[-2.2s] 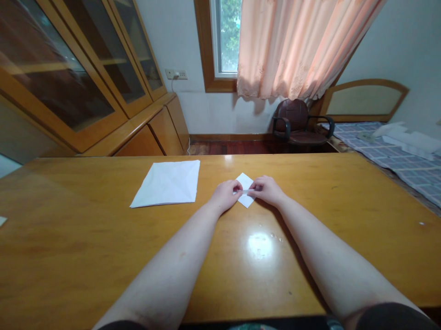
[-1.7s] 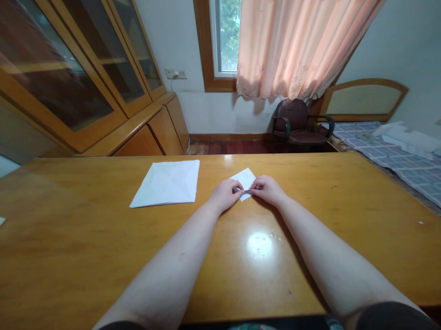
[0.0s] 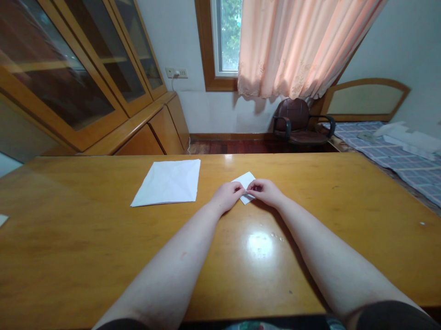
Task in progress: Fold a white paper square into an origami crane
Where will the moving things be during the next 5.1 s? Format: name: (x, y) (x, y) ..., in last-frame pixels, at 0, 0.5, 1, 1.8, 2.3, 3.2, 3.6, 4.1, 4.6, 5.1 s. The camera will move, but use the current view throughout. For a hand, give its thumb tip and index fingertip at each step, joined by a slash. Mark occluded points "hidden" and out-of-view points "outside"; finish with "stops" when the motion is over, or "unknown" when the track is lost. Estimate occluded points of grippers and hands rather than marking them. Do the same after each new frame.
left hand: (245, 190)/(243, 196) (244, 191)/(243, 192) (248, 194)/(245, 195) (246, 194)/(246, 194) (242, 192)/(242, 194) (235, 186)/(233, 190) (235, 188)/(233, 189) (233, 187)/(231, 188) (236, 191)/(236, 191) (239, 189)/(235, 192)

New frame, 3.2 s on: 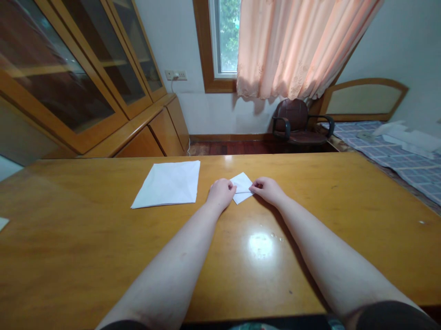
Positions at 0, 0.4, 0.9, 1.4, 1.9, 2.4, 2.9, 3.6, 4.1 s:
left hand: (235, 187)/(233, 191) (235, 189)/(233, 190) (233, 187)/(231, 188) (236, 191)/(236, 191) (239, 190)/(235, 193) (236, 187)/(234, 190) (235, 185)/(232, 189) (234, 189)/(232, 189) (246, 199)/(247, 188)

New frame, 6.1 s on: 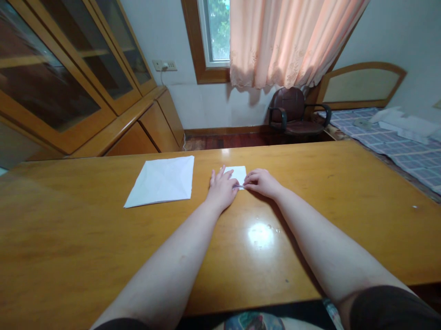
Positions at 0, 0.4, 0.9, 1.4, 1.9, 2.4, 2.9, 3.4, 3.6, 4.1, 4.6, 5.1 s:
left hand: (238, 188)/(238, 187) (237, 187)/(236, 191) (238, 188)/(238, 190) (239, 190)/(244, 190) (240, 190)/(246, 190) (240, 189)/(239, 191) (239, 187)/(235, 189) (234, 185)/(234, 185) (234, 186)/(234, 186) (240, 196)/(239, 187) (239, 206)/(241, 190) (246, 207)/(246, 200)
right hand: (244, 187)/(244, 186) (248, 184)/(247, 186) (253, 182)/(247, 185) (251, 180)/(245, 182) (246, 182)/(245, 181) (246, 187)/(244, 181) (246, 189)/(242, 181) (247, 189)/(243, 184) (246, 189)/(244, 184) (246, 189)/(242, 185) (247, 189)/(242, 187) (246, 184)/(242, 183)

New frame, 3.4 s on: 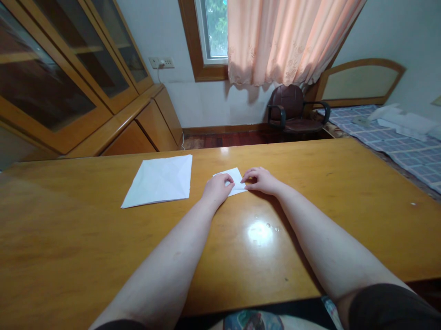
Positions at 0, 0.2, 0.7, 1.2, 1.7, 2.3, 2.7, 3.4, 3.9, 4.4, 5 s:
small folded white paper: (232, 182) (232, 182) (230, 181) (228, 182) (237, 184) (243, 187) stops
left hand: (233, 185)/(233, 184) (233, 185)/(233, 185) (239, 195)/(238, 186) (238, 205)/(239, 189) (245, 206)/(245, 199) (247, 213)/(249, 205) (246, 215)/(252, 208) (245, 207)/(251, 202) (245, 207)/(250, 204) (246, 207)/(249, 196) (245, 208)/(247, 193)
right hand: (245, 187)/(242, 183) (245, 188)/(242, 183) (245, 188)/(241, 184) (245, 188)/(241, 186) (244, 183)/(241, 182) (246, 178)/(241, 178) (246, 183)/(243, 181) (243, 186)/(241, 182) (245, 183)/(242, 182) (243, 185)/(244, 181) (246, 182)/(244, 181)

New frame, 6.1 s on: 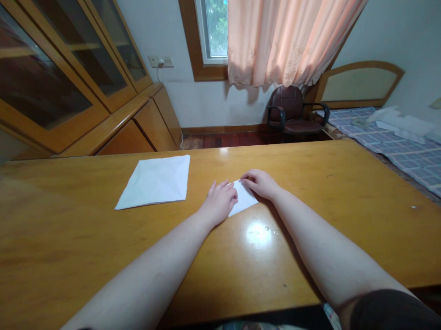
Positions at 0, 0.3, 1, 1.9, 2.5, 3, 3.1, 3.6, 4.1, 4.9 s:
small folded white paper: (241, 197) (241, 197) (241, 197) (235, 193) (235, 194) (232, 191) (233, 190) (235, 186) (239, 187) (239, 187)
left hand: (236, 202)/(236, 200) (236, 201)/(239, 194) (235, 201)/(241, 189) (245, 212)/(240, 197) (243, 206)/(242, 201) (236, 193)/(236, 198) (235, 192)/(237, 197) (228, 193)/(235, 185) (234, 198)/(242, 190) (233, 195)/(240, 195)
right hand: (244, 180)/(241, 182) (247, 183)/(240, 186) (248, 184)/(240, 186) (250, 181)/(243, 185) (250, 182)/(243, 184) (239, 192)/(242, 192) (239, 193)/(243, 193) (244, 182)/(247, 185) (242, 182)/(248, 185) (246, 179)/(250, 181)

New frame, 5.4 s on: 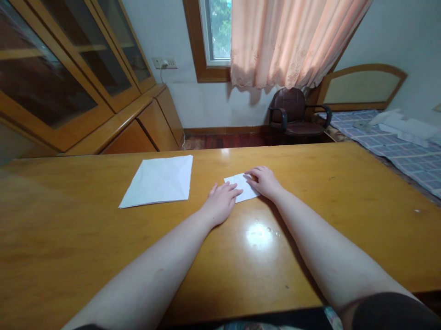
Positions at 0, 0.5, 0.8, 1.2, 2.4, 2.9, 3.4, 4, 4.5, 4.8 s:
left hand: (235, 197)/(243, 192) (237, 198)/(240, 189) (238, 199)/(241, 189) (240, 201)/(243, 189) (236, 198)/(242, 188) (238, 197)/(241, 188) (237, 197)/(241, 188) (236, 197)/(241, 188) (242, 205)/(244, 191) (242, 203)/(244, 191)
right hand: (247, 180)/(245, 176) (245, 184)/(243, 184) (245, 183)/(241, 184) (246, 183)/(243, 180) (238, 202)/(237, 178) (238, 201)/(236, 177) (238, 202)/(237, 175) (245, 183)/(245, 173) (251, 177)/(249, 177) (251, 177)/(250, 178)

